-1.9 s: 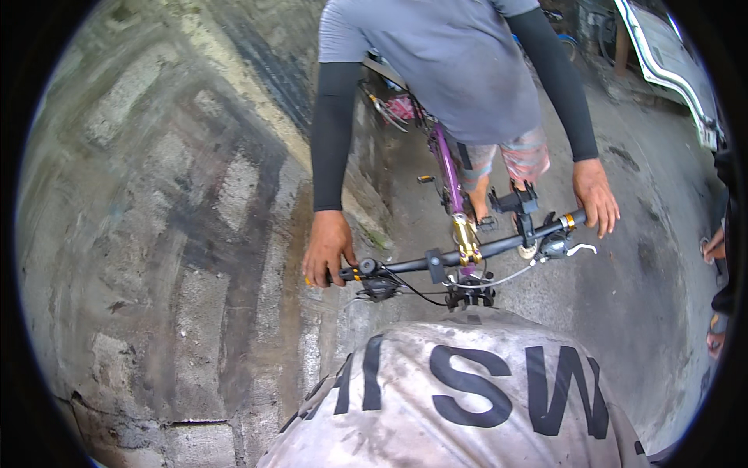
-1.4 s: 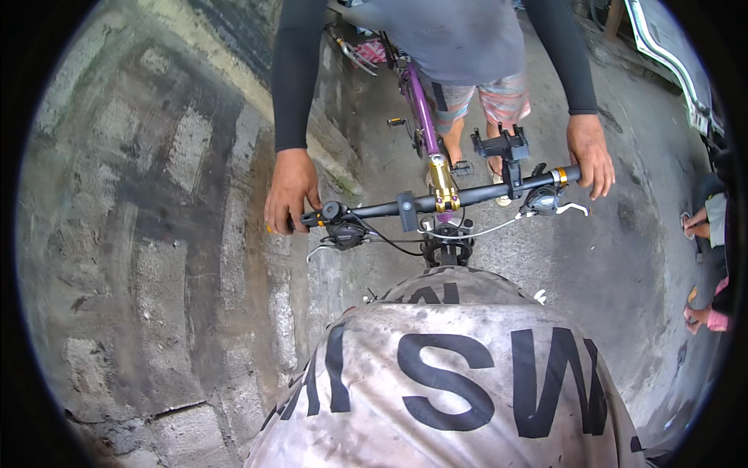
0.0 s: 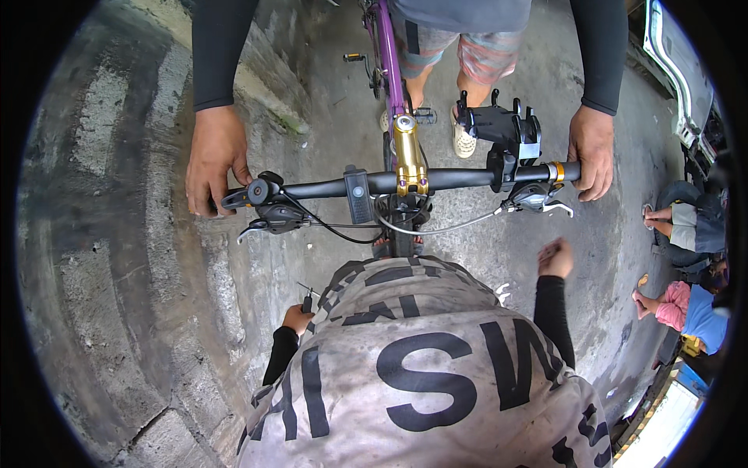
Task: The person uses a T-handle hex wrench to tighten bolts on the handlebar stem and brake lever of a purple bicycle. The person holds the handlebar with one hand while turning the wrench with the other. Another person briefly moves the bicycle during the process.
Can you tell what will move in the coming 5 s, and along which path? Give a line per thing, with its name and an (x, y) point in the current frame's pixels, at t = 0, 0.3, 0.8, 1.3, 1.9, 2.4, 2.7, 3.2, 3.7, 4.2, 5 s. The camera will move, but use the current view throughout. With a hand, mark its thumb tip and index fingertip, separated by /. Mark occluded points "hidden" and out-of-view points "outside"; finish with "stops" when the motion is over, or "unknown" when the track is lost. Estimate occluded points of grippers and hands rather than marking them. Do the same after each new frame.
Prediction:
T-handle wrench with black grip: (307, 303) (306, 300) (314, 298) (317, 298) (303, 307) (256, 244) (282, 241) (294, 246) (304, 247) (257, 242) hidden
silver hex bit socket: hidden hidden hidden hidden hidden hidden (345, 246) (357, 242) (419, 171) hidden hidden
silver hex bit socket: hidden hidden hidden hidden hidden (305, 263) (337, 266) (345, 272) (351, 271) hidden hidden
left hand: (314, 314)/(311, 314) (314, 313)/(311, 313) (316, 309)/(316, 308) (317, 307)/(319, 304) (303, 318)/(299, 315) (269, 261)/(279, 270) (300, 258)/(307, 269) (311, 269)/(317, 271) (333, 258)/(334, 267) (279, 242)/(278, 251) unknown
right hand: (563, 238)/(557, 243) (507, 270)/(509, 275) (500, 269)/(504, 277) (497, 264)/(500, 272) (488, 280)/(487, 278) (421, 230)/(412, 216) (389, 258)/(374, 227) (375, 244)/(363, 227) (415, 179)/(412, 165) (422, 107)/(420, 105) (416, 110)/(413, 109)

